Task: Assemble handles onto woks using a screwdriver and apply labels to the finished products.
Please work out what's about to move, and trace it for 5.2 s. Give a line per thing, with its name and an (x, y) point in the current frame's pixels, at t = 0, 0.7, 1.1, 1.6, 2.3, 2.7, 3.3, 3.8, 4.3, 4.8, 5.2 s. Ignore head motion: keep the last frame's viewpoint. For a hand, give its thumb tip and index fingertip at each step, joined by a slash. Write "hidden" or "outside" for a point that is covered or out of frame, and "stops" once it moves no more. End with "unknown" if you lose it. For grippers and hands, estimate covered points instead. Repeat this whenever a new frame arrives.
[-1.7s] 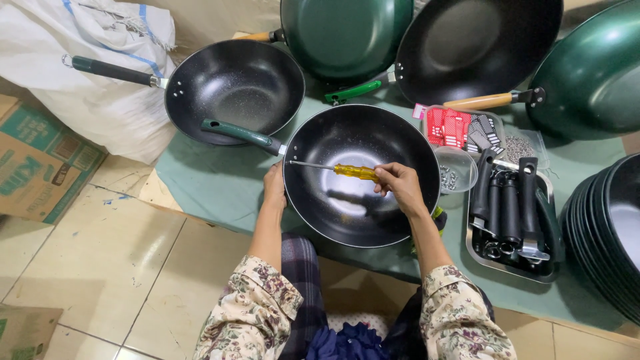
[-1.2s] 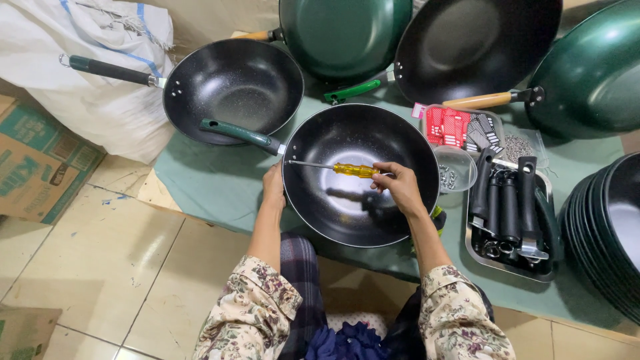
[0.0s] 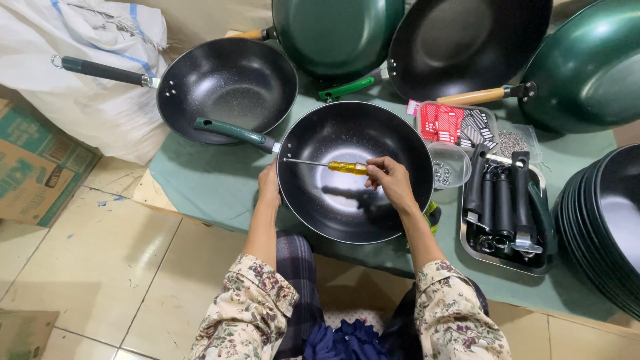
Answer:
black wok with dark green handle: (355, 173) (355, 173) (354, 173) (356, 176) (356, 176) (356, 176) (356, 176) (355, 176) (352, 180) (364, 186) (376, 171)
yellow-handled screwdriver: (341, 166) (343, 167) (341, 169) (341, 174) (420, 207) (467, 257) (457, 220) (447, 225) stops
left hand: (281, 153)/(285, 165) (280, 155)/(284, 164) (278, 156)/(282, 164) (278, 149)/(275, 146) (413, 192)/(404, 176) (474, 252)/(470, 235) (470, 239)/(468, 230) (309, 187)/(294, 164) (298, 195)/(278, 183) (290, 197)/(282, 182) (297, 156)/(293, 144)
right hand: (368, 168)/(367, 163) (366, 170)/(367, 162) (365, 172)/(365, 166) (365, 179)/(363, 169) (428, 234)/(435, 224) (466, 278)/(478, 274) (451, 245)/(448, 236) (437, 186)/(439, 181) (402, 138)/(408, 133) (428, 147)/(430, 139) (463, 179)/(467, 170)

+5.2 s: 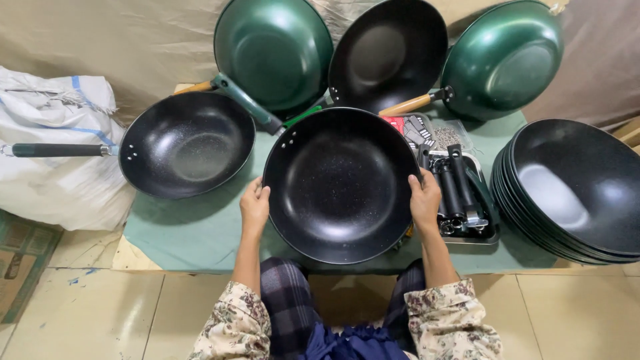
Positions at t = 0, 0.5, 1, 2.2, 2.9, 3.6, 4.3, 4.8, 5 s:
black wok with dark green handle: (340, 185) (338, 165) (317, 187) (313, 192) (307, 182) (308, 180) (302, 181) stops
left hand: (267, 188)/(261, 178) (312, 217)/(303, 206) (265, 232)/(258, 215) (252, 198)/(246, 186) (247, 185)/(241, 176) (258, 169)/(260, 155) (383, 150)/(386, 147) (381, 148)/(381, 147) (380, 148)/(380, 148)
right hand: (411, 176)/(412, 168) (379, 221)/(400, 215) (398, 189)/(394, 186) (354, 233)/(361, 225) (343, 226)/(356, 215) (332, 245)/(335, 239) (413, 143)/(411, 141) (392, 140)/(400, 138) (392, 141)/(399, 139)

